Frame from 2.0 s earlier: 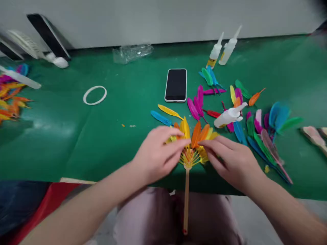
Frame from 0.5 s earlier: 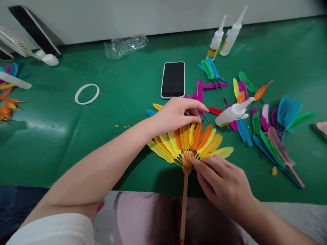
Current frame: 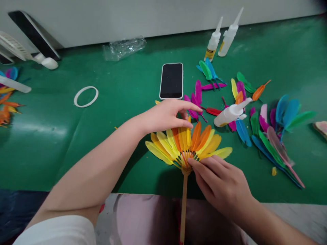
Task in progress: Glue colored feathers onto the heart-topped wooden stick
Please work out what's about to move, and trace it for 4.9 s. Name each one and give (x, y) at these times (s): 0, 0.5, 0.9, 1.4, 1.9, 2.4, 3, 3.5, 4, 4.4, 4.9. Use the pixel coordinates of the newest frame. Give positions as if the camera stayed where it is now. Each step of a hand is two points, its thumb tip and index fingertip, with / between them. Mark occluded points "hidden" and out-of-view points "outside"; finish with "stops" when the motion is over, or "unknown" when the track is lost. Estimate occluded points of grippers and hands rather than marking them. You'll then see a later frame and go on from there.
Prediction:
left hand: (194, 126)/(202, 112) (199, 125)/(208, 114) (198, 126)/(206, 114) (196, 119)/(204, 111) (195, 126)/(204, 108) (193, 131)/(205, 112) (193, 132)/(203, 118) (193, 133)/(203, 120) stops
right hand: (198, 171)/(188, 159) (197, 171)/(189, 159) (197, 171)/(188, 159) (198, 171)/(189, 161) (197, 184)/(188, 172) (194, 180)/(188, 166) stops

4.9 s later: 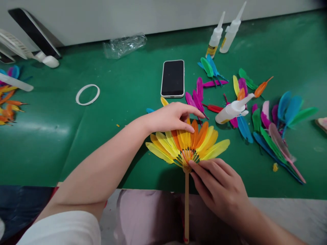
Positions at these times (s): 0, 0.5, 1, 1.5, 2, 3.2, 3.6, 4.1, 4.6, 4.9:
yellow and orange feather fan on a wooden stick: (186, 153) (186, 153) (184, 153) (184, 152) (184, 152) (183, 151) (183, 151) (182, 153) (179, 160) (178, 169)
left hand: (196, 131)/(205, 118) (194, 131)/(203, 119) (190, 130)/(199, 119) (190, 126)/(197, 120) (191, 119)/(197, 117) (184, 122)/(200, 107) (187, 119)/(200, 107) (116, 144)/(125, 129) outside/(175, 240) (195, 228)/(199, 233)
right hand: (196, 175)/(189, 163) (196, 176)/(189, 161) (194, 173)/(186, 161) (193, 173)/(187, 159) (192, 169)/(186, 160) (194, 175)/(187, 163) (192, 174)/(185, 160) (185, 176)/(185, 159) (188, 179)/(183, 165) (189, 189)/(181, 174)

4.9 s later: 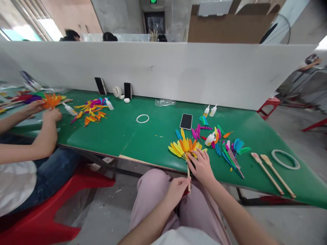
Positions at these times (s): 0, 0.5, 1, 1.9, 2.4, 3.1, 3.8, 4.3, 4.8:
yellow and orange feather fan on a wooden stick: (186, 152) (189, 153) (196, 157) (193, 156) (195, 153) (189, 158) stops
left hand: (191, 177)/(191, 189) (193, 186)/(195, 189) (198, 196)/(201, 203) (189, 191)/(189, 193) (154, 165)/(159, 162) (178, 137)/(175, 122) (173, 136)/(174, 126) (174, 143)/(173, 127) (173, 144)/(171, 127)
right hand: (190, 160)/(187, 155) (200, 161)/(195, 161) (200, 161)/(197, 159) (189, 175)/(187, 167) (195, 178)/(189, 178) (195, 185)/(187, 183) stops

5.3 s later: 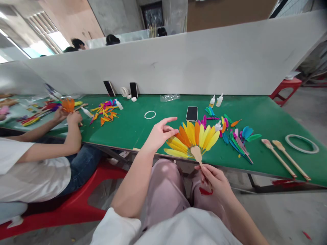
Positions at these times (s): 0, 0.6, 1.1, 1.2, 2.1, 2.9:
yellow and orange feather fan on a wooden stick: (195, 146) (195, 145) (196, 144) (196, 144) (198, 143) (226, 144)
left hand: (179, 131)/(177, 119) (177, 133)/(175, 118) (179, 135)/(177, 121) (180, 136)/(178, 121) (177, 134)/(175, 121) (222, 130)/(219, 116)
right hand: (202, 167)/(195, 168) (202, 167)/(196, 168) (202, 166)/(196, 167) (202, 166)/(196, 168) (203, 166)/(197, 166) (228, 169)/(219, 167)

